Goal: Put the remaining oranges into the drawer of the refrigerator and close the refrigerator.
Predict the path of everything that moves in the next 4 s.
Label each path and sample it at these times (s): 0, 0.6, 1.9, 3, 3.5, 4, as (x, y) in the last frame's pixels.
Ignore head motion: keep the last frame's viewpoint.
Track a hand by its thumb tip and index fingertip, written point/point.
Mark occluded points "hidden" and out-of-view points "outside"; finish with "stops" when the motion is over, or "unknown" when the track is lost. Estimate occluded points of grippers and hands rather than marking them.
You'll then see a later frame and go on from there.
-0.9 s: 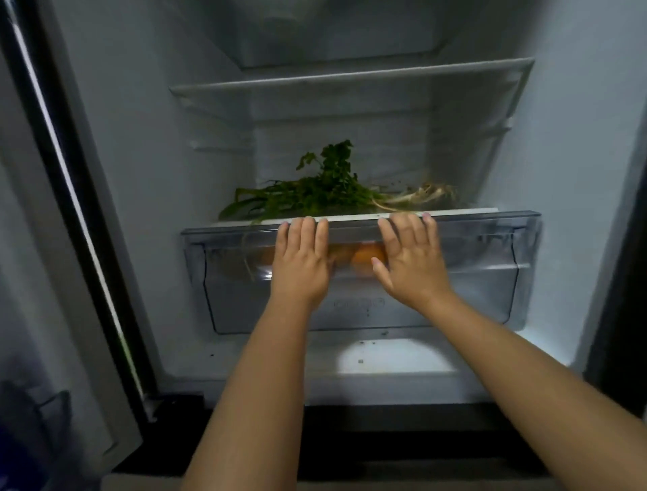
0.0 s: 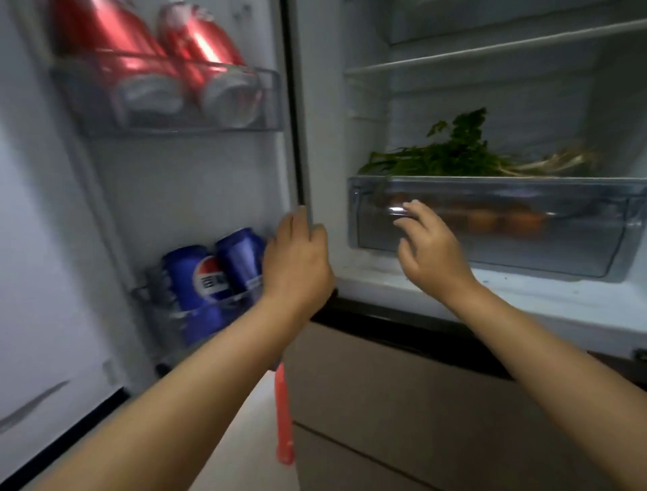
left refrigerator door: (177, 177) (177, 177) (445, 176) (330, 127) (342, 147) (344, 161)
left hand: (315, 259)/(313, 243) (84, 334)/(35, 283) outside (385, 267)/(385, 215) (415, 256)/(412, 223) (397, 245)/(406, 212)
right hand: (401, 243)/(397, 238) (201, 362)/(212, 311) unknown

